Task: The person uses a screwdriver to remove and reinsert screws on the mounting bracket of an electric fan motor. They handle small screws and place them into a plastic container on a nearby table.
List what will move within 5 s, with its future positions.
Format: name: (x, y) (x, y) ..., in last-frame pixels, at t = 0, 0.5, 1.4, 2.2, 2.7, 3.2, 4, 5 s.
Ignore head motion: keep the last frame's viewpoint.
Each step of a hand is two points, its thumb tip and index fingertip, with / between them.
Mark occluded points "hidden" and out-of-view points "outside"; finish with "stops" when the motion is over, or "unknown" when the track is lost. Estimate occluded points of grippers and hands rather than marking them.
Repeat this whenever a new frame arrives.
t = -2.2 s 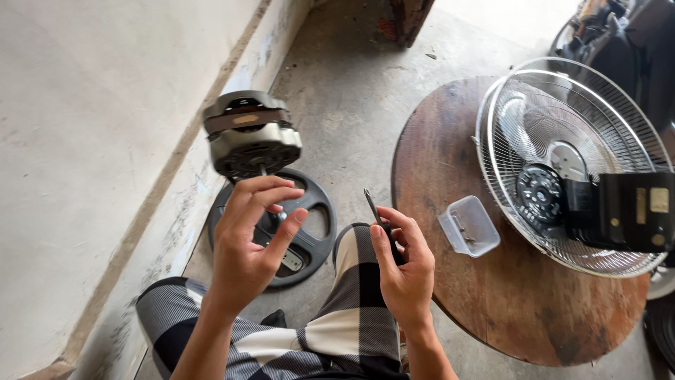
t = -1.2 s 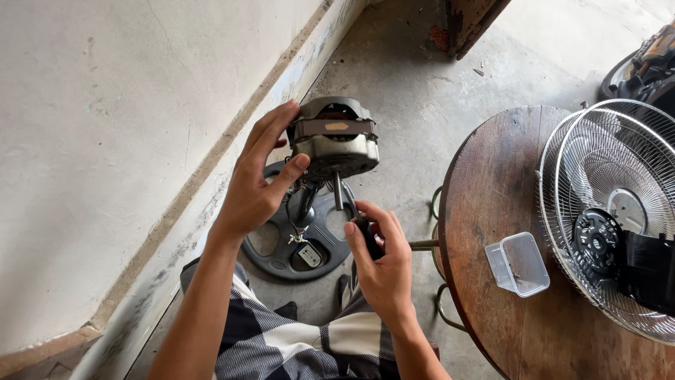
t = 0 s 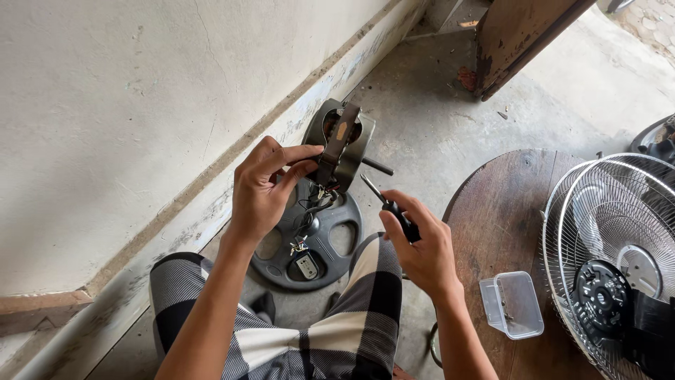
black-handled screwdriver: (390, 206) (390, 187) (387, 178) (388, 178) (386, 175) stops
right hand: (384, 215)/(386, 193) (383, 193)/(384, 176) (382, 185)/(379, 170) (385, 188)/(384, 180) (379, 186)/(379, 172) (379, 186)/(378, 170) (379, 182)/(382, 162) (388, 180)/(388, 167)

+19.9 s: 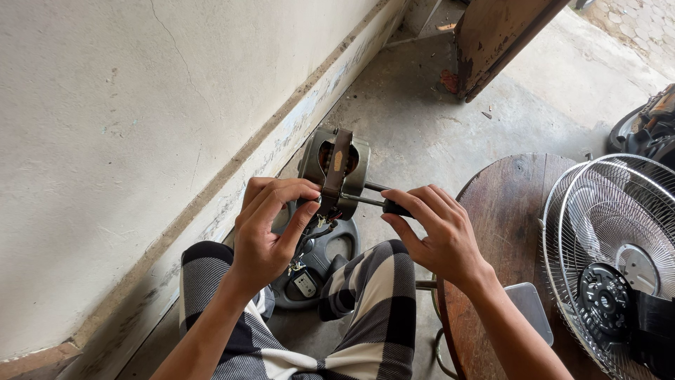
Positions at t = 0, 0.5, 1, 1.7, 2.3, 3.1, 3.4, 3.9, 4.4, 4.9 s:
black-handled screwdriver: (387, 205) (387, 206) (388, 205) (388, 210) (401, 227) (428, 291) (441, 306) (466, 323) (489, 339) (504, 350)
small metal nut: (319, 199) (319, 199) (320, 199) (318, 203) (318, 224) (391, 288) (406, 300) (443, 323) (470, 340) (488, 346)
left hand: (316, 205)/(315, 197) (316, 204)/(315, 196) (318, 204)/(317, 199) (319, 211)/(317, 200) (314, 234)/(315, 223) (392, 291)/(393, 282) (406, 303)/(406, 293) (448, 336)/(457, 323) (478, 350)/(488, 340) (501, 356)/(508, 344)
right hand: (385, 217)/(387, 193) (384, 221)/(386, 197) (386, 215)/(387, 191) (383, 221)/(386, 198) (395, 238)/(402, 213) (409, 294)/(401, 289) (422, 309)/(415, 302) (449, 329)/(438, 321) (474, 343)/(462, 336) (491, 350)/(480, 344)

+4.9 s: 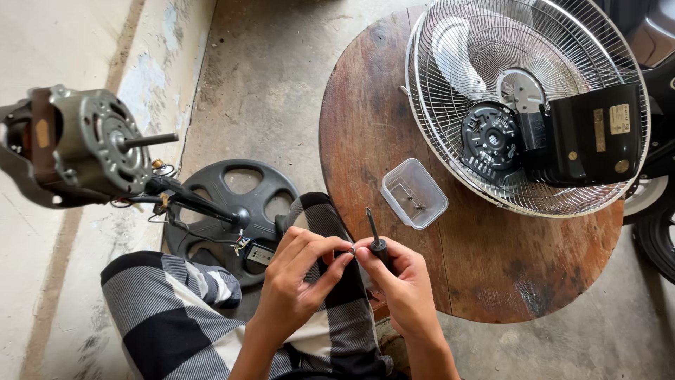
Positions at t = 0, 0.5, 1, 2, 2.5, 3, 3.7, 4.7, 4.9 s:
black-handled screwdriver: (379, 246) (396, 249) (394, 244) (359, 256) (263, 247) (176, 192) (164, 188) (175, 176) (169, 178)
metal fan motor: (70, 147) (70, 147) (70, 147) (70, 147) (70, 147) (113, 154) (109, 155) stops
small metal nut: (352, 251) (366, 225) (368, 216) (368, 223) (368, 223) hidden hidden hidden hidden
left hand: (346, 258)/(344, 244) (363, 229)/(361, 220) (363, 219)/(362, 210) (295, 233)/(292, 225) (90, 237)/(87, 231) (83, 213)/(60, 191) (68, 210)/(56, 193) (55, 209)/(59, 196) (59, 213)/(64, 201)
right hand: (363, 252)/(356, 251) (384, 252)/(391, 238) (385, 246)/(393, 234) (351, 261)/(356, 243) (263, 261)/(258, 237) (184, 209)/(166, 177) (174, 203)/(151, 172) (182, 191)/(171, 158) (178, 189)/(168, 162)

